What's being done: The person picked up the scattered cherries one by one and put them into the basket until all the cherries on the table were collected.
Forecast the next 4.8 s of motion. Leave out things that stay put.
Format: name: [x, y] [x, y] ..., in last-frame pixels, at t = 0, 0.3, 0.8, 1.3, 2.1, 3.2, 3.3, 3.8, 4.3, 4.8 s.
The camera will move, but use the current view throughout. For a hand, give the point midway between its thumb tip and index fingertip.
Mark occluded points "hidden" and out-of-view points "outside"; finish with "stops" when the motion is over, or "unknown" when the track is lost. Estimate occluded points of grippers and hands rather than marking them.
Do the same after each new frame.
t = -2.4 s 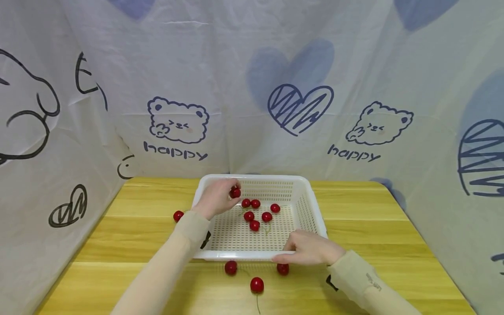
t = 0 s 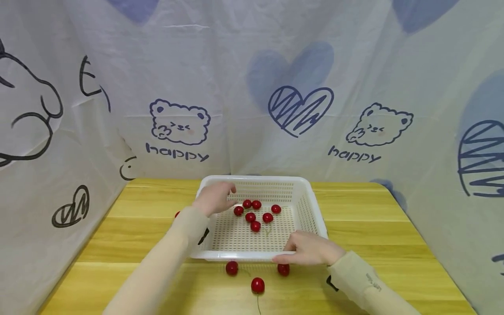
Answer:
left hand: [235, 196] [230, 191] [206, 186] [187, 195] [182, 210] [183, 220] stops

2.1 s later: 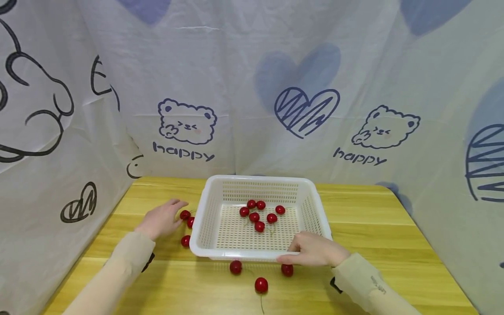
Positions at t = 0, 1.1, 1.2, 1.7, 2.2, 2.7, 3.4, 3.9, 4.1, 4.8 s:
red cherry: [185, 215] [185, 215] [185, 215] [185, 217] [185, 218] [183, 216] [180, 213] [179, 208] [179, 204] [187, 185]
left hand: [187, 209] [188, 219] [188, 218] [191, 217] [189, 220] [188, 218] [183, 213] [185, 208] [183, 205] [190, 189]

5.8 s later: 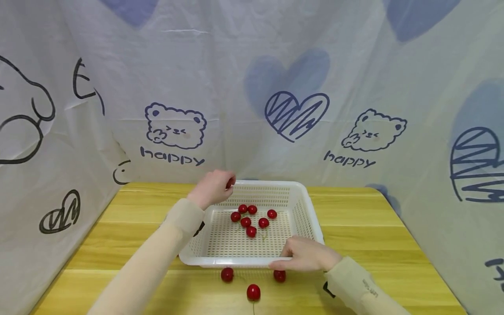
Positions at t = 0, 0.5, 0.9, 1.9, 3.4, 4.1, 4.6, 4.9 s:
red cherry: [229, 183] [239, 190] [238, 194] [234, 198] [235, 212] stops
left hand: [232, 187] [242, 193] [240, 196] [235, 200] [241, 200] [228, 192] [207, 190] [192, 194]

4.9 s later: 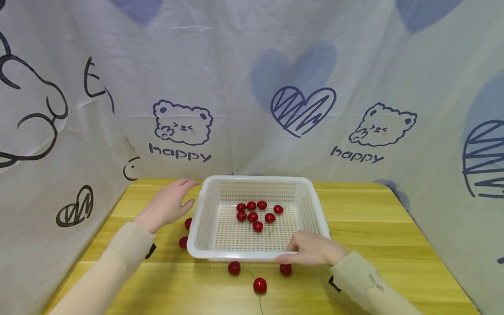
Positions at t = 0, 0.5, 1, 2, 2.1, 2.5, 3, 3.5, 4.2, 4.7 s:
red cherry: [184, 242] [184, 242] [184, 242] [184, 245] [184, 245] [182, 248] [174, 247] [177, 247] [175, 248] [171, 249]
left hand: [199, 190] [186, 205] [184, 222] [191, 242] [190, 243] [190, 246] [180, 248] [182, 242] [181, 247] [175, 249]

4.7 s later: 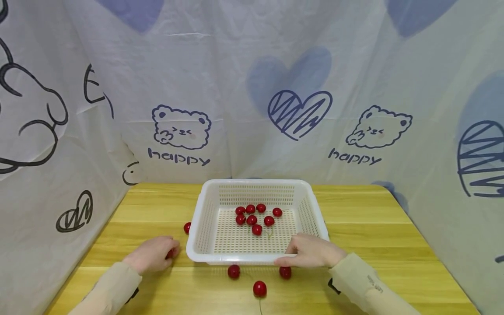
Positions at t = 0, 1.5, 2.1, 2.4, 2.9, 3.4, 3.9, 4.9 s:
red cherry: [170, 253] [164, 225] [191, 195] [209, 189] [228, 189] [237, 194] [239, 199] [216, 218]
left hand: [174, 254] [169, 226] [199, 195] [215, 190] [233, 191] [239, 195] [240, 200] [233, 203]

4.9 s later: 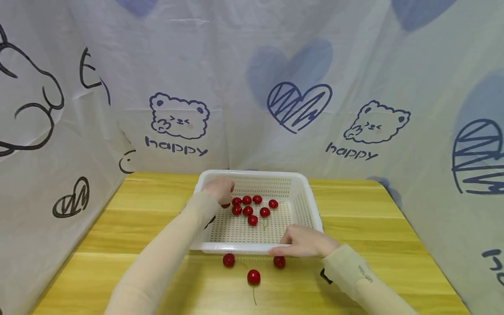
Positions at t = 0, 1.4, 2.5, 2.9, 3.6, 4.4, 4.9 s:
white plastic basket: [253, 213] [253, 213] [243, 209] stops
left hand: [230, 194] [229, 232] [212, 242] [212, 242] [214, 243] stops
right hand: [279, 250] [324, 212] [321, 202] [313, 204] [304, 209] [304, 214] [307, 216]

